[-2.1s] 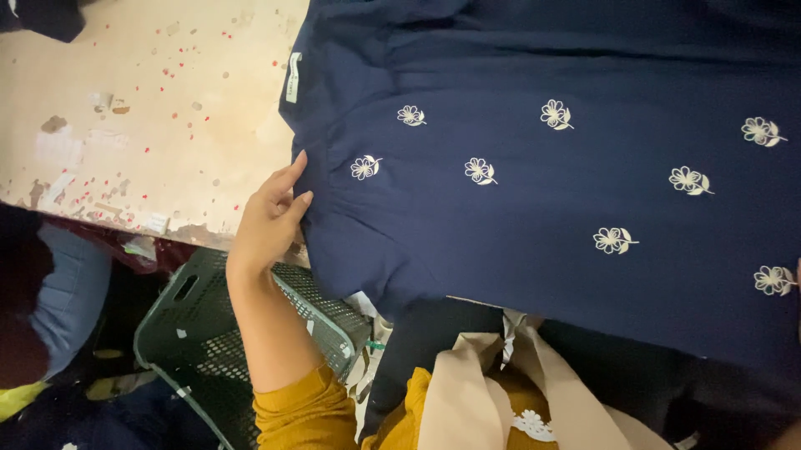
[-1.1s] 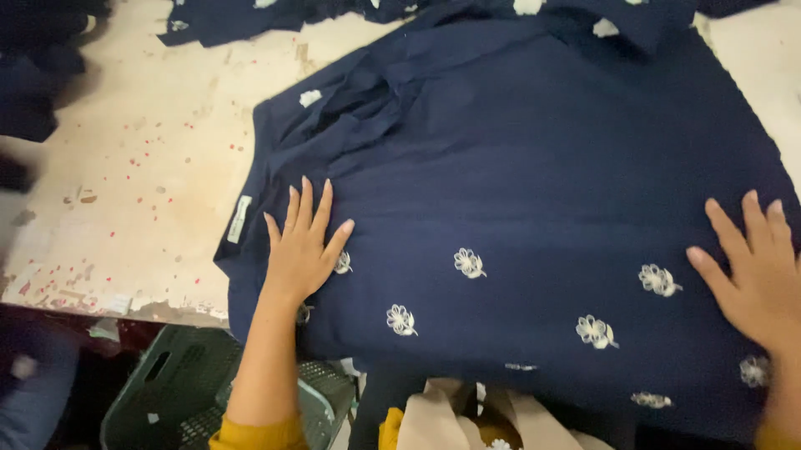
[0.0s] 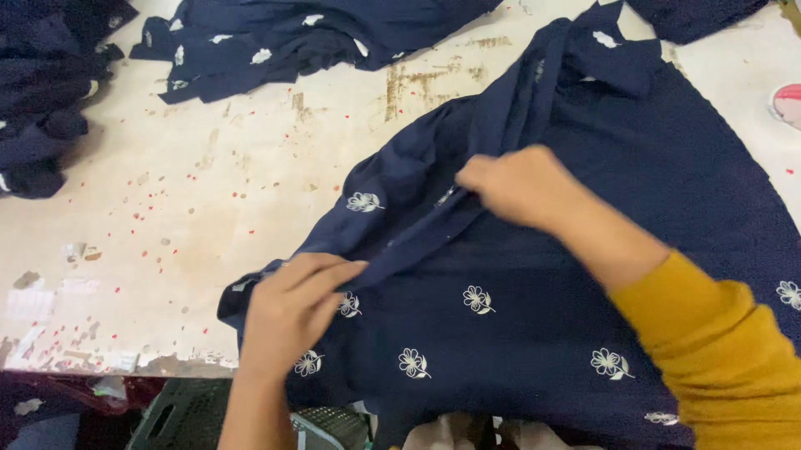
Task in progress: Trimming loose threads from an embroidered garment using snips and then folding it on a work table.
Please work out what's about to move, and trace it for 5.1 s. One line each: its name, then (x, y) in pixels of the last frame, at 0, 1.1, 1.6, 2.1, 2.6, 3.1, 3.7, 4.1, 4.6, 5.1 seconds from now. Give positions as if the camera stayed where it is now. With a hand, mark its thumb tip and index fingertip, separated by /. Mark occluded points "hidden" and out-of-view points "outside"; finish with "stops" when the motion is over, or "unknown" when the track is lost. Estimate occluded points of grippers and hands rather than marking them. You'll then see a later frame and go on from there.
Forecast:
navy shirt with white embroidered flowers: (526, 269) (520, 278) (518, 235) (506, 261) (493, 269) (477, 273) (466, 274) (466, 275) (471, 276) (501, 275)
left hand: (340, 285)/(360, 267) (292, 249)/(279, 269) (270, 214)/(279, 195) (367, 299)/(357, 264) (361, 315)/(325, 285) (361, 316)/(319, 287) (361, 316)/(320, 287) (363, 316)/(318, 289) (372, 318)/(317, 288) (378, 309)/(309, 278)

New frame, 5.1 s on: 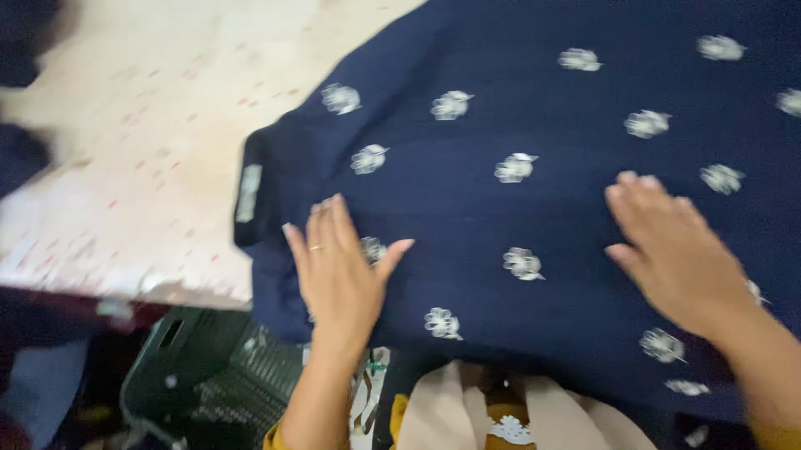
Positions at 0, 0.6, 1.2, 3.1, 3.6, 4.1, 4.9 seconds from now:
navy shirt with white embroidered flowers: (563, 215) (585, 214) (587, 219) (592, 218) (595, 234) (593, 222) (519, 214)
left hand: (414, 242)/(335, 199) (404, 234)/(355, 198) (404, 220)/(355, 196) (350, 218)/(310, 181) (285, 201)/(280, 199) (389, 215)/(369, 207) (342, 282)/(303, 234)
right hand: (614, 250)/(612, 192) outside outside unknown

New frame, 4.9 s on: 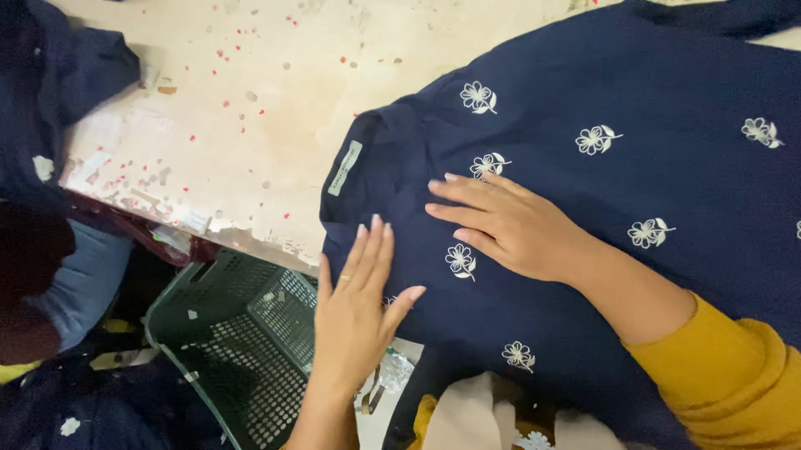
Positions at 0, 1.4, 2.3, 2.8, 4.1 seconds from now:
navy shirt with white embroidered flowers: (651, 269) (659, 259) (666, 261) (667, 263) (674, 269)
left hand: (422, 289)/(390, 229) (460, 203)/(457, 186) (466, 212)/(444, 177) (486, 215)/(458, 175) (399, 245)/(372, 206)
right hand: (459, 231)/(427, 208) (476, 210)/(473, 213) (477, 212)/(482, 204) (484, 202)/(484, 222) (542, 166)/(532, 180)

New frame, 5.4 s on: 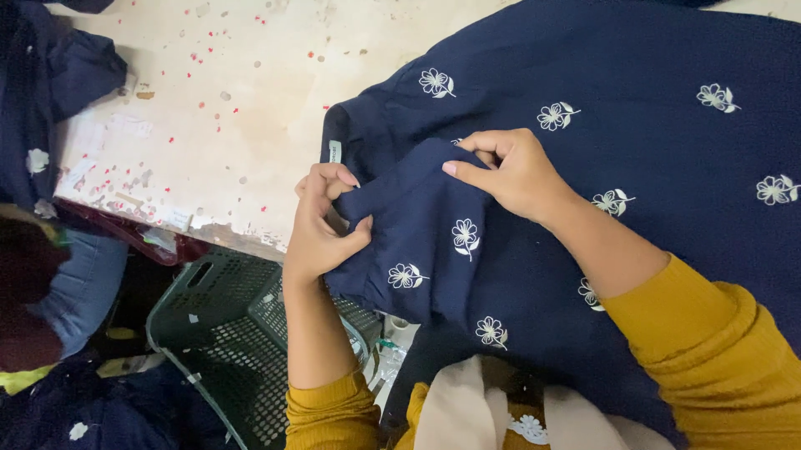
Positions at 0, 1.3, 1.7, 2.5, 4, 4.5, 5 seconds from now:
navy shirt with white embroidered flowers: (619, 244) (690, 262) (681, 260) (676, 260) (718, 237) (714, 222) (713, 224)
left hand: (369, 219)/(351, 184) (542, 243)/(543, 218) (625, 322)/(611, 251) (617, 336)/(603, 256) (552, 214)/(545, 218) (502, 141)/(529, 163) (600, 204)/(594, 183)
right hand: (453, 167)/(453, 163) (646, 252)/(663, 272) (646, 255)/(607, 231) (653, 252)/(606, 224) (590, 217)/(590, 199) (628, 182)/(612, 198) (632, 183)/(619, 200)

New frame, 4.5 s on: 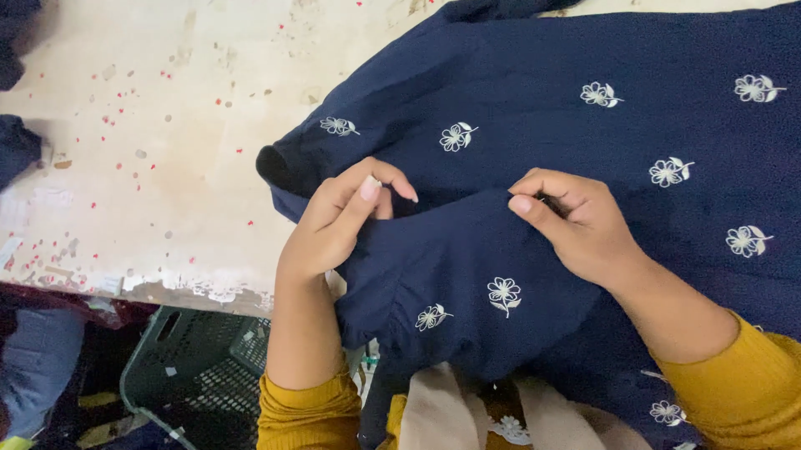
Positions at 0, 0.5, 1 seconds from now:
left hand: (370, 179)/(409, 192) (465, 228)/(464, 206) (478, 236)/(458, 236)

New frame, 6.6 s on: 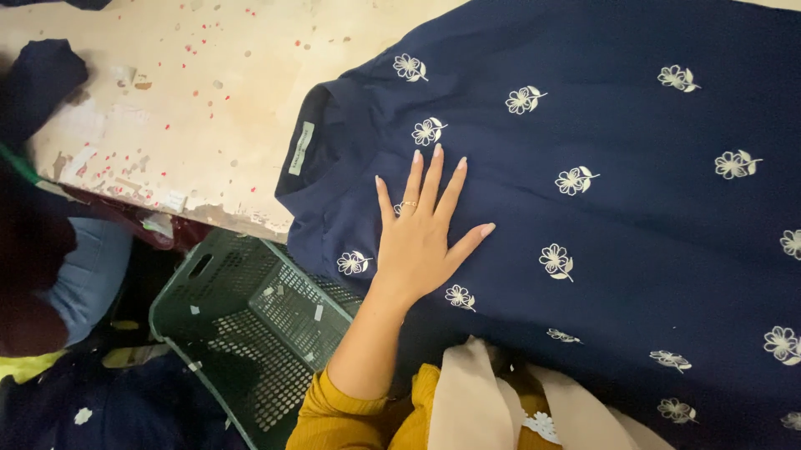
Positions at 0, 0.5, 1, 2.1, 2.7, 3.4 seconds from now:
navy shirt with white embroidered flowers: (607, 231) (608, 233) (609, 235) (610, 237) (321, 182) (341, 206)
left hand: (494, 229)/(465, 161) (495, 228)/(465, 160) (483, 226)/(464, 168) (466, 220)/(405, 170) (269, 100)/(199, 83) (437, 186)/(392, 127)

